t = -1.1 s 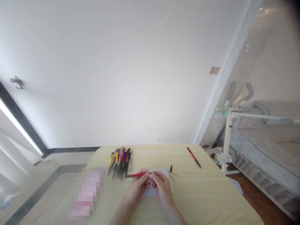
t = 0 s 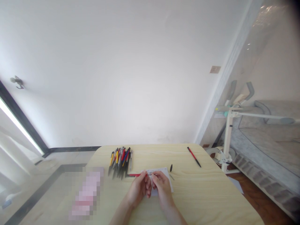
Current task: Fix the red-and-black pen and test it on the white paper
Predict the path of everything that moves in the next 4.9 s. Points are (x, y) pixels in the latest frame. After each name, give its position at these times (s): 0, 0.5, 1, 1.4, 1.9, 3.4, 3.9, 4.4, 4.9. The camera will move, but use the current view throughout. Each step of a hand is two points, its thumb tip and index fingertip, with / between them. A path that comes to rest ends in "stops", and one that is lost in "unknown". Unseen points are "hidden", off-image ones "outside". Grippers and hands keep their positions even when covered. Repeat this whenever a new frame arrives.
red pen barrel: (136, 175) (138, 176) (139, 176) (139, 177) (143, 174) stops
right hand: (153, 175)/(151, 177) (151, 176)/(149, 176) (151, 177)/(148, 177) (151, 176)/(148, 177) (155, 173)/(152, 174) (157, 173)/(155, 171) stops

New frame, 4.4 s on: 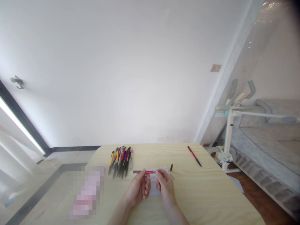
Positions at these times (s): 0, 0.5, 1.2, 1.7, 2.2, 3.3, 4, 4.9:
red pen barrel: (143, 172) (144, 172) (141, 171) (140, 170) (138, 170) stops
thin ink refill: (156, 172) (156, 172) (155, 171) (156, 170) (157, 170) (158, 170) (158, 170) (163, 172)
left hand: (148, 169)/(149, 180) (147, 169)/(150, 181) (145, 168)/(147, 177) (143, 168)/(149, 173) (143, 169)/(147, 171) (141, 167)/(144, 170) stops
right hand: (157, 171)/(156, 173) (157, 172)/(155, 172) (158, 171)/(156, 173) (161, 170)/(160, 172) (162, 169)/(161, 172) (162, 170)/(161, 172) (162, 170)/(161, 172) (162, 168)/(163, 169)

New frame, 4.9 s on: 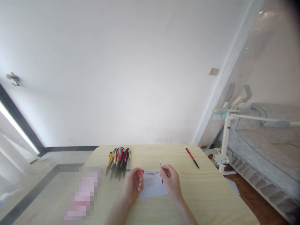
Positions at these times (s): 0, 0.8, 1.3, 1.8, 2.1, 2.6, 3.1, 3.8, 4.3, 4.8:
thin ink refill: (162, 174) (156, 176) (157, 177) (156, 178) (156, 178) (156, 178) (156, 178) (156, 178) (156, 179) hidden
right hand: (161, 169)/(161, 171) (157, 175)/(154, 178) (157, 176)/(154, 180) (156, 177)/(154, 181) (156, 177)/(154, 181) (156, 177)/(154, 181) (155, 176)/(153, 180) (154, 176)/(152, 178) (153, 180)/(150, 176) (155, 171)/(153, 168)

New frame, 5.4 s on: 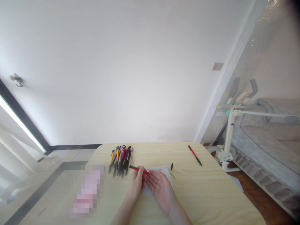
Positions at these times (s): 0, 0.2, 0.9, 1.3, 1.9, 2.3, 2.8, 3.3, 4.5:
red pen barrel: (139, 170) (140, 170) (141, 172) (139, 170) (143, 175) (141, 174) (142, 173) (144, 174) (148, 176)
left hand: (143, 167)/(146, 174) (144, 167)/(147, 175) (146, 168)/(146, 176) (143, 168)/(146, 175) (149, 172)/(149, 181) (147, 171)/(147, 180) (148, 173)/(146, 182) (149, 174)/(145, 180) (148, 177)/(146, 184)
right hand: (159, 171)/(151, 171) (159, 171)/(151, 171) (159, 171)/(152, 172) (162, 174)/(156, 171) (158, 172)/(158, 169) (154, 174)/(153, 170) (154, 177)/(151, 178) (157, 176)/(153, 179) (174, 166)/(176, 162)

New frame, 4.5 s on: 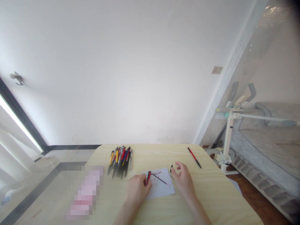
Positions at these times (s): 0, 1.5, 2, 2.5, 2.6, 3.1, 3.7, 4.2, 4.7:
red pen barrel: (148, 178) (147, 177) (148, 177) (148, 177) (148, 176) (147, 177) (146, 175) (143, 170) (143, 169)
black pen grip section: (172, 167) (165, 173) (165, 174) (165, 174) (164, 172) stops
left hand: (148, 179)/(145, 186) (148, 180)/(146, 185) (149, 178)/(146, 183) (148, 178)/(146, 183) (148, 179)/(146, 183) (148, 179)/(146, 184) (147, 177)/(146, 184) (144, 169)/(147, 176) (147, 170)/(147, 172)
right hand: (174, 168)/(176, 164) (166, 174)/(169, 179) (168, 175)/(170, 182) (166, 177)/(166, 181) (162, 179)/(163, 181) (158, 180)/(157, 180) (159, 181)/(157, 182) stops

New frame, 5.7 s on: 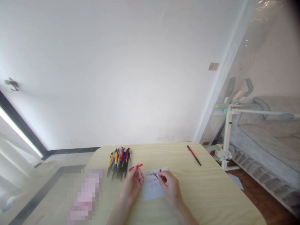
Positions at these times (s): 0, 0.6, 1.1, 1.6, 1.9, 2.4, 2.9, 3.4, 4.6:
red pen barrel: (136, 167) (138, 169) (142, 171) (146, 173) (146, 174) (146, 176) (151, 180) (150, 178) (147, 174)
left hand: (138, 168)/(139, 167) (141, 169)/(141, 167) (144, 172)/(144, 169) (149, 174)/(149, 173) (149, 175)/(149, 173) (149, 175)/(150, 174) (153, 181)/(155, 179) (151, 178)/(153, 177) (147, 174)/(147, 175)
right hand: (160, 176)/(158, 177) (159, 175)/(158, 176) (157, 175)/(156, 174) (158, 176)/(158, 175) (158, 177)/(157, 176) (158, 177)/(157, 175) (161, 176)/(159, 174) (163, 175)/(162, 173) (168, 183)/(165, 183)

